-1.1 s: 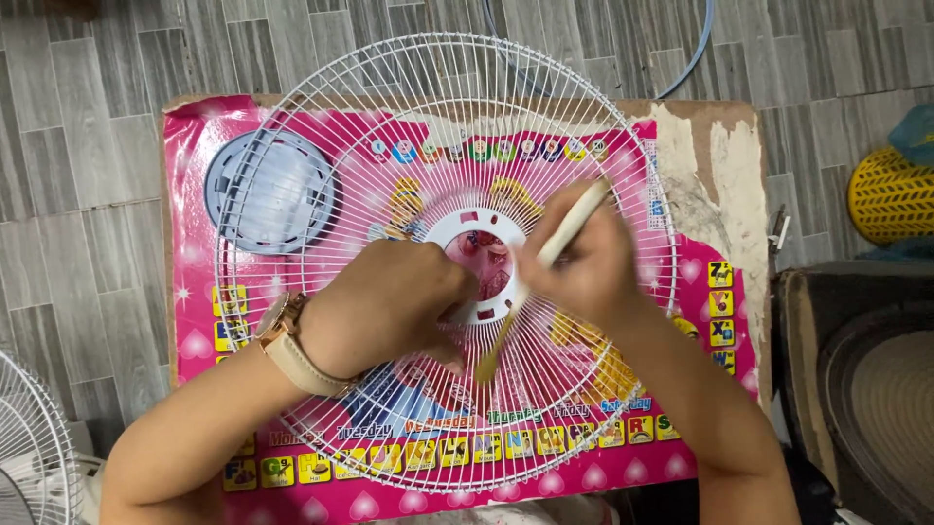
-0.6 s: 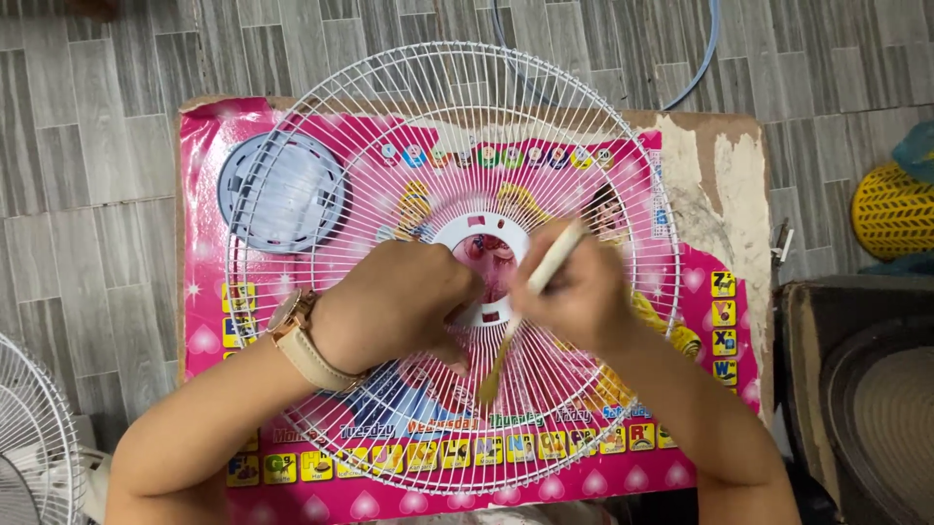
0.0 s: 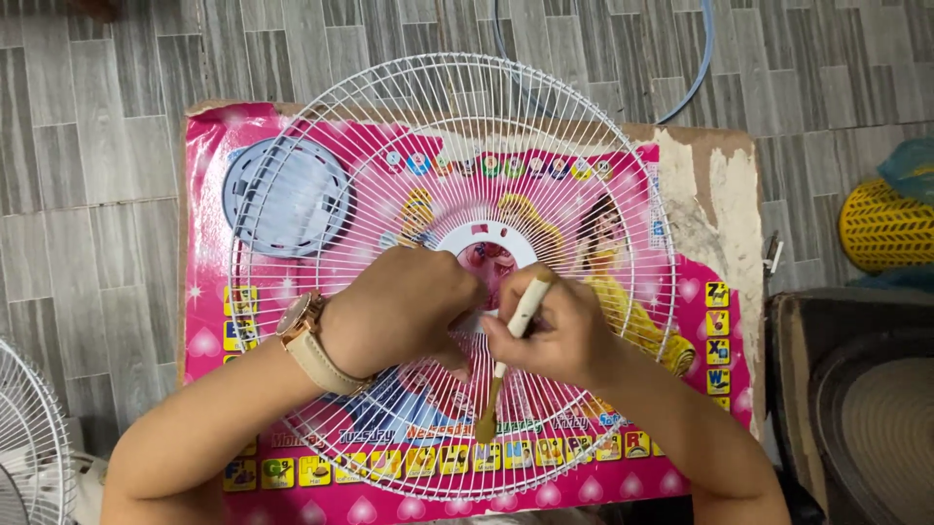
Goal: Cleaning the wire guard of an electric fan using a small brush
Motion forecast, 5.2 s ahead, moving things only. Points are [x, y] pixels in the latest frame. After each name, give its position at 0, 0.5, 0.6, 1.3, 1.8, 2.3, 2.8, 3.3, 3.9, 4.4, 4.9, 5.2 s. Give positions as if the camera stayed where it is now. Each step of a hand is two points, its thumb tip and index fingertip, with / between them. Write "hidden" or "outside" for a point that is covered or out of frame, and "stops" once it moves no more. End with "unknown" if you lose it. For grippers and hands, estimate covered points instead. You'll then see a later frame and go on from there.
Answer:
small white-handled brush: [509, 344] [560, 272] [529, 319] [509, 349] [614, 265] [544, 254] [588, 269] [522, 305] [514, 316] [504, 357] [552, 283] [544, 296]
right hand: [500, 314]/[515, 304] [538, 252]/[566, 247] [510, 294]/[530, 286] [503, 316]/[515, 302] [618, 259]/[607, 251] [528, 251]/[525, 260] [572, 263]/[564, 281] [505, 310]/[511, 312] [506, 320]/[508, 320] [499, 344]/[500, 343] [528, 305]/[524, 307] [519, 317]/[519, 321]

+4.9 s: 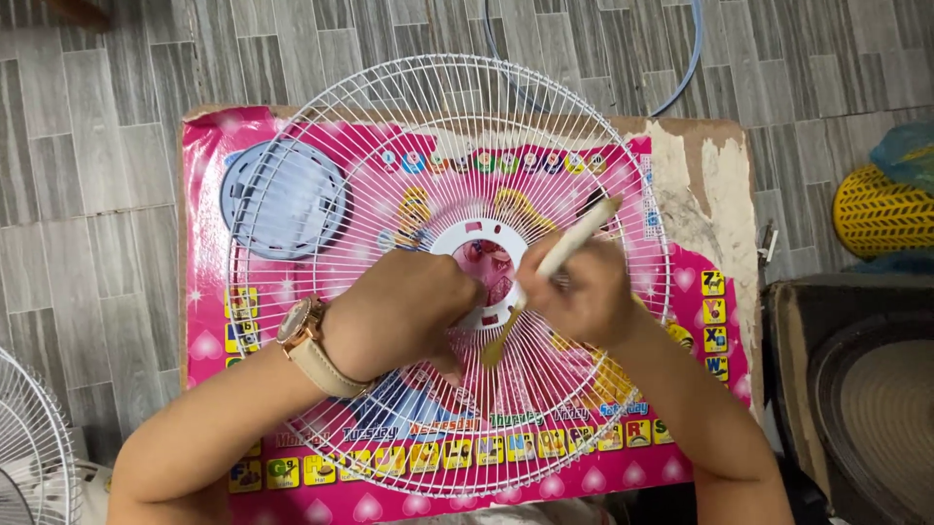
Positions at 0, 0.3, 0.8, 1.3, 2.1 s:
small white-handled brush: [543, 276] [535, 289] [576, 277] [550, 288] [571, 273]
left hand: [453, 379]/[439, 327] [451, 378]/[438, 323] [458, 383]/[438, 324] [462, 379]/[447, 310] [462, 379]/[446, 322]
right hand: [520, 298]/[517, 301] [511, 310]/[511, 314] [555, 293]/[542, 301] [524, 306]/[525, 303] [538, 284]/[538, 283]

